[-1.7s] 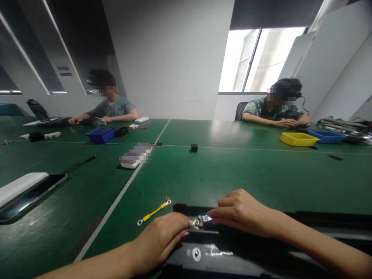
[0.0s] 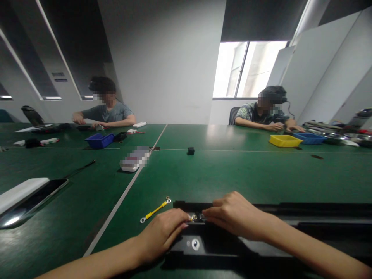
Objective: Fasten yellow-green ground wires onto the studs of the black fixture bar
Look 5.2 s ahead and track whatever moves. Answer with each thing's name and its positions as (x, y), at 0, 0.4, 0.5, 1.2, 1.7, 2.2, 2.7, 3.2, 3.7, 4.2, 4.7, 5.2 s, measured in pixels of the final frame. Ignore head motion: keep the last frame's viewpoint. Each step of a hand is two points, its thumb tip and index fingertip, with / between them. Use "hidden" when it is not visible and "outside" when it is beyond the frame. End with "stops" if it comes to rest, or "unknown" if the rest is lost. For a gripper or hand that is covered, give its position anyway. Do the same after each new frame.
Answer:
right hand: (209, 217)/(204, 217) (210, 218)/(208, 220) (211, 218)/(208, 220) (211, 218)/(214, 225) (209, 217)/(211, 226) (209, 216)/(213, 226) (210, 216)/(204, 218) (210, 212)/(209, 216) (208, 210)/(208, 215) (205, 210)/(206, 213) (205, 209)/(208, 214) (205, 210)/(204, 212)

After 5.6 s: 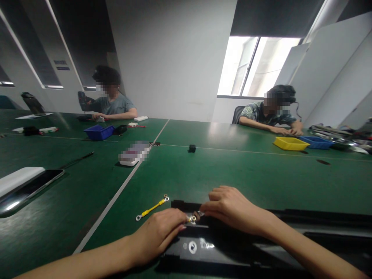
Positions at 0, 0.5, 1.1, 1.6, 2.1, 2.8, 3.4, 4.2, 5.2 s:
right hand: (205, 213)/(203, 214) (204, 214)/(206, 216) (204, 214)/(211, 219) (207, 218)/(211, 221) (209, 218)/(212, 223) (210, 220)/(209, 226) (213, 222)/(210, 227) (209, 219)/(210, 226) (208, 219)/(211, 226)

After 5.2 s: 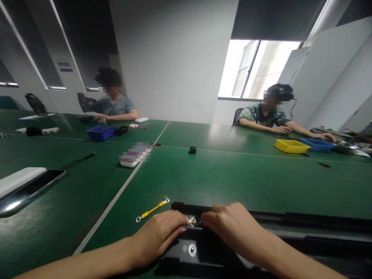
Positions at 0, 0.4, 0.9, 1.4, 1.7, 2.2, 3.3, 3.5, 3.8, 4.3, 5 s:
right hand: (208, 220)/(211, 227) (209, 220)/(212, 228) (207, 218)/(210, 225) (206, 217)/(208, 221) (205, 214)/(207, 218) (204, 212)/(205, 215) (204, 215)/(204, 216) (204, 214)/(204, 217) (205, 215)/(205, 218) (205, 216)/(205, 219) (204, 216)/(209, 221)

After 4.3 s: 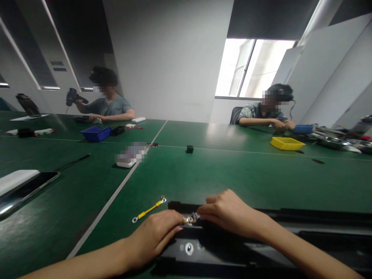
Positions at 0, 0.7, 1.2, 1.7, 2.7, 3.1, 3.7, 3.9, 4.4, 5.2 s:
right hand: (202, 214)/(202, 217) (201, 214)/(206, 219) (202, 215)/(206, 220) (203, 217)/(207, 222) (205, 218)/(208, 224) (205, 218)/(209, 224) (202, 216)/(208, 222) (203, 216)/(208, 221) (201, 215)/(207, 220) (201, 215)/(207, 218)

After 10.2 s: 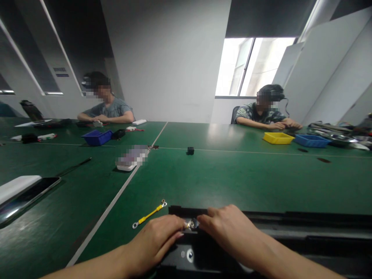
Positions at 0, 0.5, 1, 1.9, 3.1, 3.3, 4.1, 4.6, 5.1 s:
right hand: (208, 225)/(206, 228) (208, 225)/(205, 230) (208, 226)/(204, 230) (207, 224)/(206, 228) (202, 219)/(206, 222) (203, 219)/(207, 223) (202, 219)/(209, 226) (203, 220)/(209, 227) (208, 224)/(208, 229)

